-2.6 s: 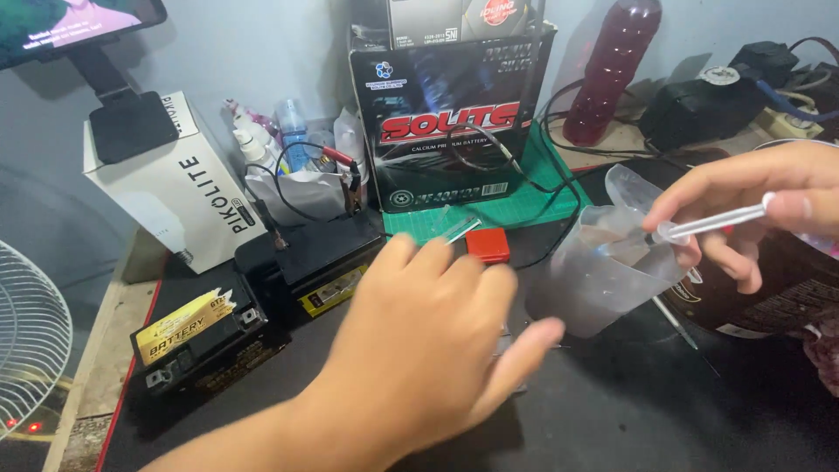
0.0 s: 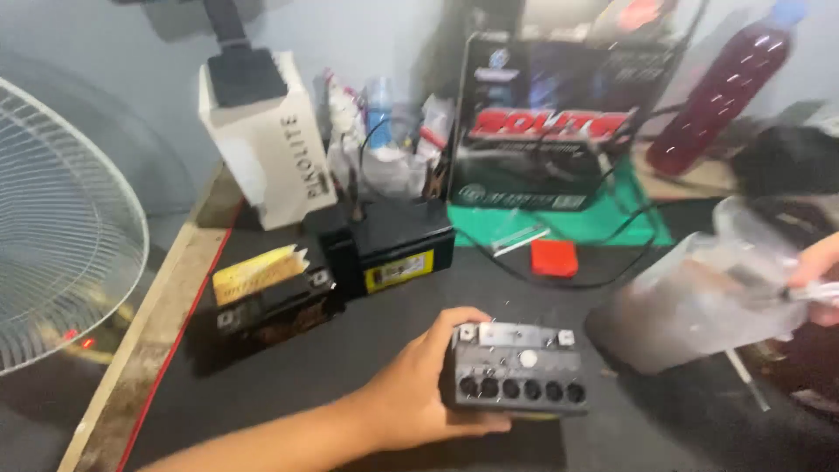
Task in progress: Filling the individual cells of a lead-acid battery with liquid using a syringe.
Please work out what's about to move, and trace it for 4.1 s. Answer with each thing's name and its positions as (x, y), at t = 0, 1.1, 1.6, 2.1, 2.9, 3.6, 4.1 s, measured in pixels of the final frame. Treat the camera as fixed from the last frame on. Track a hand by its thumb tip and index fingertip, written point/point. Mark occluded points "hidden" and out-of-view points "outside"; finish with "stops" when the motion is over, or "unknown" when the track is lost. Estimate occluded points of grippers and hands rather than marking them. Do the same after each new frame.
clear plastic syringe with blue tip: (802, 294) hidden hidden hidden (579, 344) (556, 340) (544, 344)

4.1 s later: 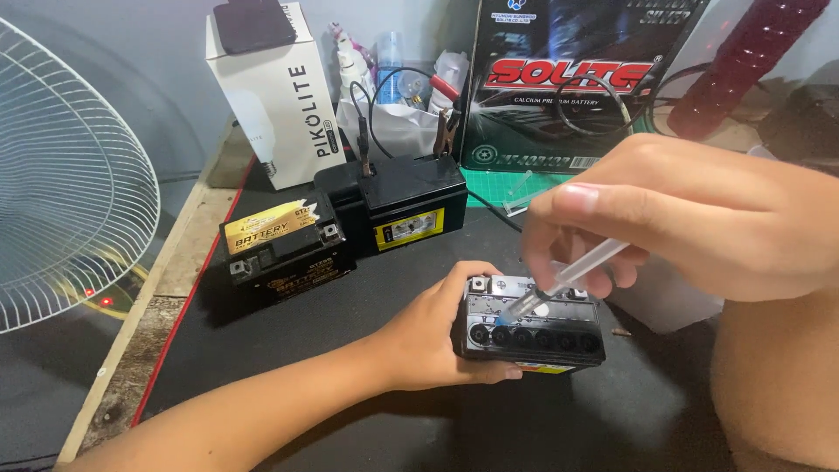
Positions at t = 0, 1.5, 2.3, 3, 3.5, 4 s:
clear plastic syringe with blue tip: (556, 285) (497, 308) (502, 305) (512, 304) (510, 308) (507, 312)
small black battery with six open cells: (531, 324) (529, 338) stops
left hand: (513, 377)/(500, 281) (514, 376)/(525, 276) (528, 377)/(556, 322) (517, 375)/(533, 288) (520, 377)/(531, 264) (516, 378)/(519, 270)
right hand: (554, 192)/(558, 298) (461, 249)/(497, 331) (455, 257)/(504, 342) (460, 245)/(509, 342) (459, 251)/(510, 345) (450, 269)/(512, 351)

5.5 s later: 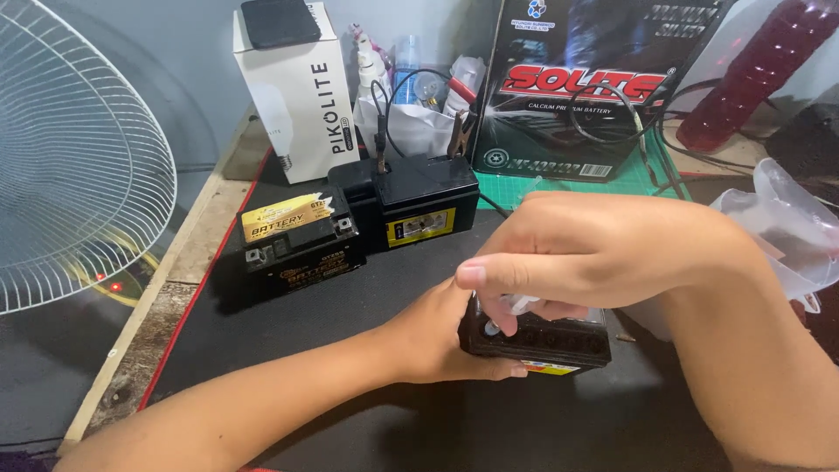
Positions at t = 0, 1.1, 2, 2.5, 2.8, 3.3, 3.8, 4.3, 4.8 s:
clear plastic syringe with blue tip: (516, 307) (512, 304) (513, 298) (512, 291) (512, 287) (756, 163) outside (807, 198) (794, 207)
small black battery with six open cells: (536, 337) (544, 334) (548, 335) (549, 338) (555, 331) stops
left hand: (522, 372)/(515, 316) (512, 338)/(499, 319) (505, 322)/(506, 322) (510, 330)/(499, 301) (500, 361)/(491, 253) (507, 358)/(516, 253) (755, 329)/outside (786, 327)/outside (773, 321)/(819, 220)
right hand: (464, 278)/(521, 338) (457, 281)/(515, 337) (464, 269)/(516, 330) (467, 287)/(521, 329) (507, 300)/(530, 315) (820, 140)/(767, 136) outside outside/(827, 206) (803, 179)/outside

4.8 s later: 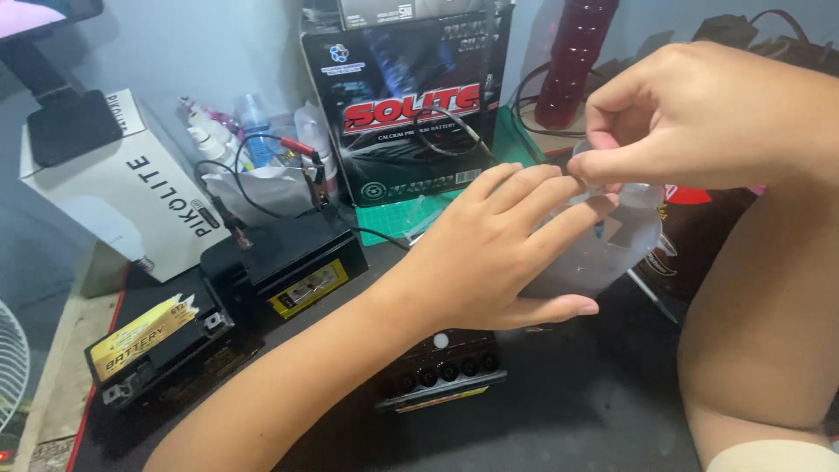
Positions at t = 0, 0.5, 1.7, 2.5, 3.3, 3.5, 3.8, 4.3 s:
left hand: (600, 306)/(603, 207) (600, 307)/(603, 200) (610, 298)/(592, 216) (609, 297)/(588, 220) (601, 289)/(589, 214) (603, 289)/(589, 213) (601, 286)/(589, 214) (596, 284)/(583, 217)
right hand: (588, 169)/(636, 185) (594, 164)/(606, 182) (608, 186)/(622, 211) (616, 181)/(623, 202) (623, 166)/(611, 167) (621, 164)/(610, 165) (622, 161)/(612, 163) (614, 160)/(609, 160)

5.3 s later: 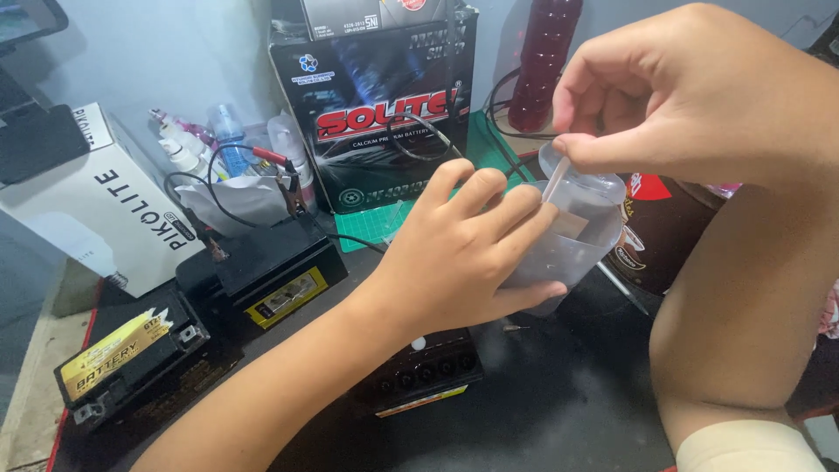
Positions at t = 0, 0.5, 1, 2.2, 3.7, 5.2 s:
clear plastic syringe with blue tip: (548, 197) (550, 187) (557, 195) (646, 244) hidden (321, 324)
small black battery with six open cells: (417, 368) (417, 368) (417, 368) hidden (401, 358) (402, 357)
left hand: (569, 282)/(545, 207) (566, 273)/(553, 191) (575, 344)/(572, 205) (513, 407)/(525, 301) (394, 424)/(372, 324) (382, 420)/(366, 328)
right hand: (567, 151)/(570, 147) (557, 130)/(561, 118) (576, 154)/(570, 137) (708, 280)/(640, 241) unknown

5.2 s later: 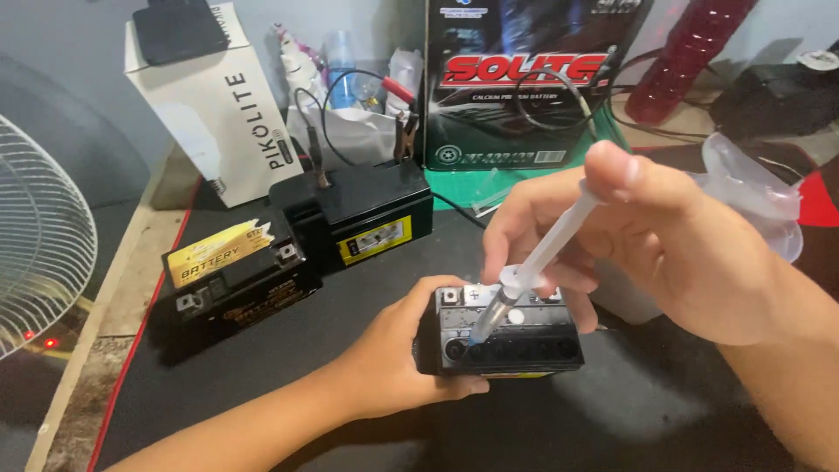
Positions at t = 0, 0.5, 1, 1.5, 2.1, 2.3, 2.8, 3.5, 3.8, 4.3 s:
clear plastic syringe with blue tip: (522, 277) (478, 301) (478, 316) (477, 323) stops
right hand: (598, 150)/(503, 291) (506, 218)/(463, 314) (499, 247)/(457, 342) (498, 286)/(467, 351) (490, 282)/(472, 351) (489, 287)/(472, 352) (481, 293)/(469, 357) (475, 293)/(474, 352) (475, 281)/(476, 347) (467, 295)/(474, 349)

